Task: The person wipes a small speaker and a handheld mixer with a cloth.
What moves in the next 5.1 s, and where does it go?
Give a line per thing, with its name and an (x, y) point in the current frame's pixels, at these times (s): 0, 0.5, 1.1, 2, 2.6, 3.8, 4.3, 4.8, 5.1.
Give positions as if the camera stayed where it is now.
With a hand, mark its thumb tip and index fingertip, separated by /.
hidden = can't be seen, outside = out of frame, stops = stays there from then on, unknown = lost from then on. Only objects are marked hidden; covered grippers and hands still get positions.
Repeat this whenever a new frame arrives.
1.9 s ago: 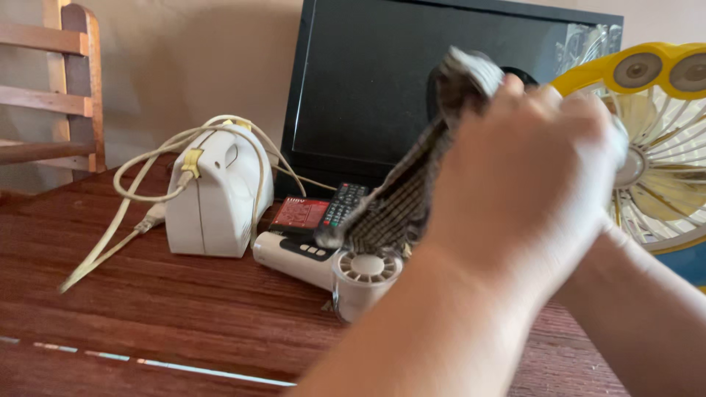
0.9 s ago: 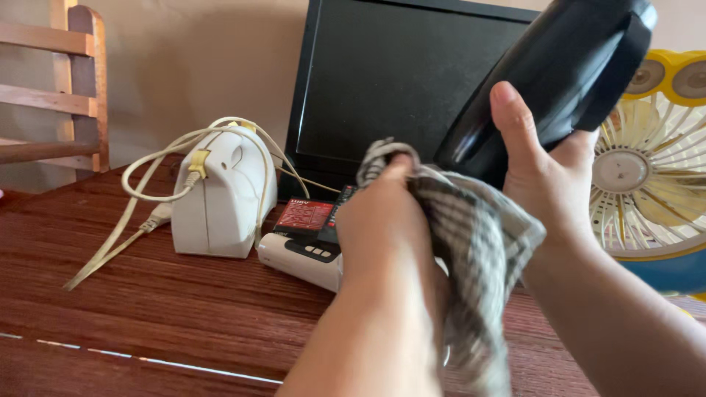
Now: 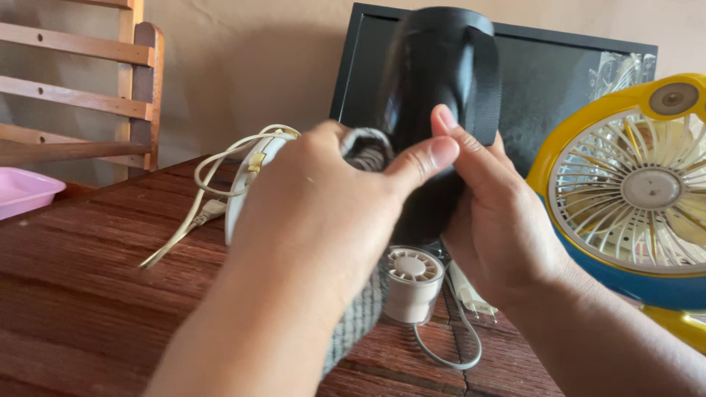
gray checkered cloth: (362, 298) (123, 157) (84, 293) (31, 312) (277, 192) (295, 173) (287, 171) (260, 215) (168, 292)
black portable speaker: (436, 121) (184, 118) (68, 167) (132, 174) (118, 180) stops
white hand mixer: (252, 182) (252, 182) (252, 182) (252, 182) (252, 182) (316, 205) (349, 209) (410, 123) (478, 64)
cream cord with plug: (199, 218) (199, 218) (199, 218) (199, 218) (199, 218) hidden hidden (287, 207) (207, 222)
left hand: (456, 146)/(364, 174) (221, 211)/(104, 155) (120, 224)/(37, 189) (122, 207)/(59, 182) (257, 150)/(229, 138) (255, 84)/(251, 95) (288, 95)/(280, 94) (258, 167)/(251, 158) (311, 187)/(287, 155)
right hand: (457, 118)/(420, 115) (205, 130)/(180, 141) (30, 251)/(39, 168) (155, 192)/(152, 141) (306, 146)/(332, 158) (293, 120)/(291, 138) (339, 115)/(347, 149) (447, 40)/(448, 70) (524, 1)/(518, 28)

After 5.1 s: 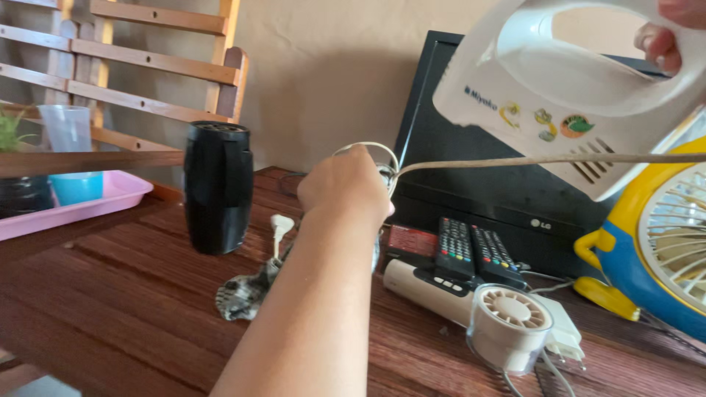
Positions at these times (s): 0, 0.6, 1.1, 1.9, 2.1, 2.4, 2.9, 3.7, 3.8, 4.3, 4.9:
gray checkered cloth: (248, 292) (233, 280) (362, 160) (298, 278) (368, 311) (396, 345) (398, 286) (337, 260) (342, 260) (375, 353) (552, 257)
white hand mixer: (568, 94) (548, 105) (576, 189) (578, 200) (636, 127) outside (669, 256) (572, 246) (593, 244) (691, 238) (628, 286)
white handheld fan: (472, 312) (472, 312) (472, 312) (472, 312) (472, 312) (421, 290) (356, 273) (306, 246) (308, 251) (350, 260) (350, 260)
shorter black remote: (453, 246) (453, 246) (453, 246) (453, 246) (453, 246) (453, 246) (406, 230) (340, 208) (347, 206) (359, 205) (359, 205)
longer black remote: (495, 256) (495, 256) (495, 256) (495, 256) (495, 256) (495, 256) (482, 213) (435, 217) (429, 218) (401, 220) (401, 220)
black box with red label: (410, 244) (410, 244) (410, 244) (410, 244) (410, 244) (410, 244) (401, 239) (342, 222) (351, 223) (366, 225) (366, 225)
left hand: (383, 204)/(360, 171) (342, 150)/(337, 148) (493, 55)/(484, 47) (323, 131)/(282, 135) (416, 122)/(371, 117) (523, 219)/(485, 204) (492, 251)/(463, 237) (458, 257)/(446, 231) (478, 247)/(462, 227) (523, 241)/(496, 221) (543, 188)/(498, 176)
right hand: (623, 32)/(609, 57) (652, 68)/(592, 70) (587, 146)/(538, 150) (657, 118)/(530, 151) (657, 128)/(560, 160) (698, 146)/(627, 180) outside/(662, 188) (607, 168)/(584, 189) (632, 161)/(598, 185) outside/(692, 180) (630, 206)/(605, 221)

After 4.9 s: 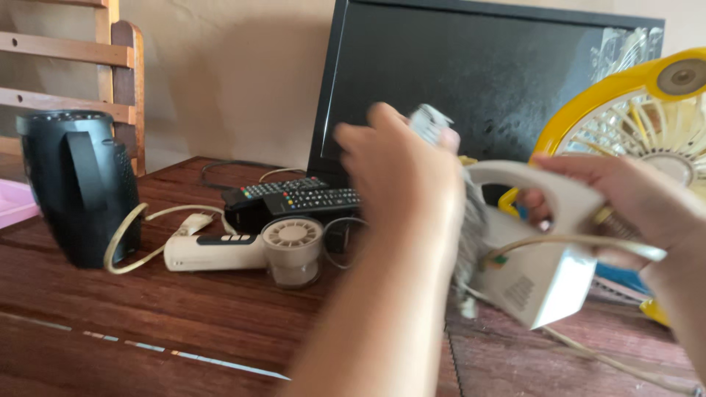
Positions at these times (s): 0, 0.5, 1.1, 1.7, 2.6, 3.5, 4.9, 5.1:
gray checkered cloth: (466, 221) (402, 293) (479, 218) (415, 264) (457, 237) (485, 153) (456, 201) (480, 194)
white hand mixer: (529, 243) (524, 230) (513, 260) (470, 174) (501, 230) (512, 224) (508, 219) (510, 232)
left hand: (451, 149)/(409, 141) (488, 213)/(473, 208) (499, 160)/(490, 156) (573, 182)/(570, 177) (468, 150)/(465, 140) (475, 120)/(466, 107) (494, 102)/(493, 106) (504, 102)/(502, 105)
right hand: (541, 159)/(522, 178) (519, 179)/(500, 205) (560, 144)/(485, 202) (658, 161)/(531, 188) (534, 163)/(499, 192) (511, 199)/(512, 205) (514, 207)/(516, 211) (512, 208)/(514, 211)

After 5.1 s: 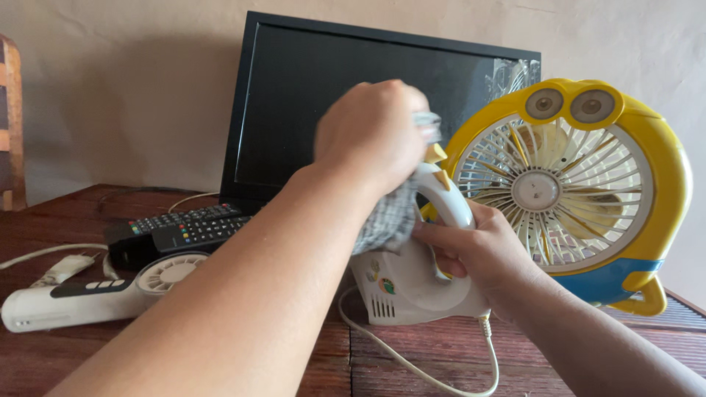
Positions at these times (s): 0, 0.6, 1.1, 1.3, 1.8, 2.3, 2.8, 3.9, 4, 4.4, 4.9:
gray checkered cloth: (388, 215) (387, 180) (312, 279) (309, 274) (385, 147) (354, 232) (372, 245) (366, 233) (338, 229) (346, 239) (333, 261)
white hand mixer: (417, 251) (429, 235) (366, 194) (432, 232) (426, 234) (416, 234) (426, 236) (439, 227) (429, 229) (431, 230) (425, 231)
left hand: (401, 126)/(402, 128) (395, 170)/(388, 147) (446, 174)/(452, 160) (413, 158)/(416, 142) (373, 147)/(375, 140) (359, 139)/(352, 128) (369, 168)/(373, 154) (373, 138)/(384, 132) (352, 136)/(361, 135) (364, 130)/(370, 128) (342, 160)/(344, 150)
right hand: (416, 228)/(421, 230) (421, 229)/(422, 221) (419, 220)/(413, 219) (421, 223)/(415, 223) (418, 223)/(420, 223) (428, 228)/(433, 230) (445, 232)/(442, 228) (467, 224)/(434, 199) (469, 225)/(442, 206) (471, 226)/(434, 197) (469, 226)/(442, 208)

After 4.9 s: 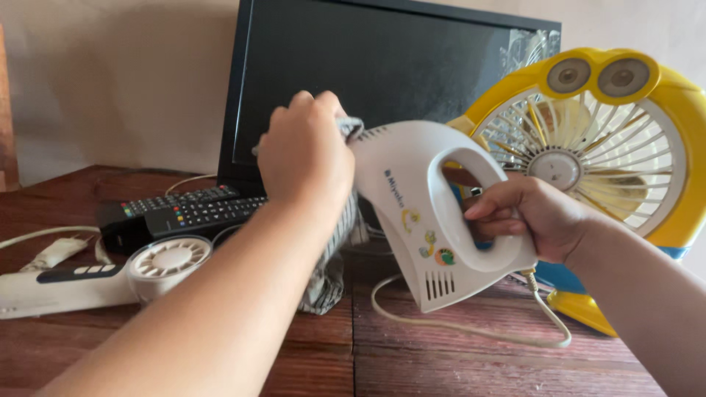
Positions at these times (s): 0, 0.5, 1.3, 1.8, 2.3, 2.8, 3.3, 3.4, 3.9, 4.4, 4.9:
gray checkered cloth: (336, 243) (335, 245) (356, 268) (340, 261) (324, 274) (387, 258) (304, 249) (307, 258) (338, 138) (428, 83) (368, 94)
white hand mixer: (432, 212) (421, 220) (432, 213) (418, 217) (418, 225) (447, 228) (459, 228) (374, 157) (451, 242) (417, 232) (404, 218)
left hand: (346, 135)/(349, 124) (338, 147)/(345, 135) (378, 172)/(384, 163) (346, 191)/(348, 170) (327, 158)/(323, 151) (401, 132)/(401, 124) (421, 154)/(420, 139) (454, 179)/(453, 166) (459, 170)/(455, 166) (424, 88)/(417, 81) (356, 92)/(353, 84)
right hand: (479, 207)/(451, 187) (452, 203)/(441, 196) (451, 194)/(421, 182) (458, 203)/(420, 186) (460, 213)/(440, 199) (447, 207)/(438, 199) (508, 112)/(419, 165) (529, 117)/(421, 159) (537, 129)/(397, 169) (497, 130)/(393, 169) (415, 178)/(405, 180)

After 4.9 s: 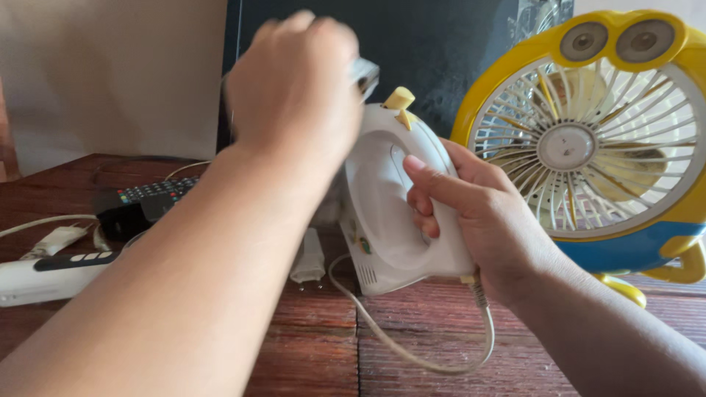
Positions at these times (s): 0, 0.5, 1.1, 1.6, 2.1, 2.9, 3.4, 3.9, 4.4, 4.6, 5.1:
gray checkered cloth: (364, 77) (397, 215) (392, 53) (366, 196) (312, 204) (280, 252) (278, 216) (316, 221) (327, 205) (342, 244) (382, 264)
white hand mixer: (403, 204) (423, 227) (407, 212) (414, 206) (396, 198) (425, 191) (428, 204) (398, 202) (399, 197) (401, 194) (404, 184)
left hand: (351, 75)/(348, 68) (428, 111)/(411, 92) (378, 70)/(362, 63) (377, 85)/(377, 84) (318, 88)/(313, 100) (364, 130)/(359, 108) (390, 106)/(390, 91) (345, 96)/(357, 87) (347, 95)/(359, 84) (342, 107)/(339, 90) (346, 162)/(327, 142)
right hand: (413, 163)/(404, 165) (412, 165)/(402, 168) (411, 164)/(396, 154) (420, 161)/(407, 158) (421, 203)/(415, 170) (433, 203)/(418, 158) (426, 198)/(408, 156) (422, 203)/(405, 168) (418, 198)/(406, 163) (421, 199)/(405, 163) (437, 201)/(420, 169)

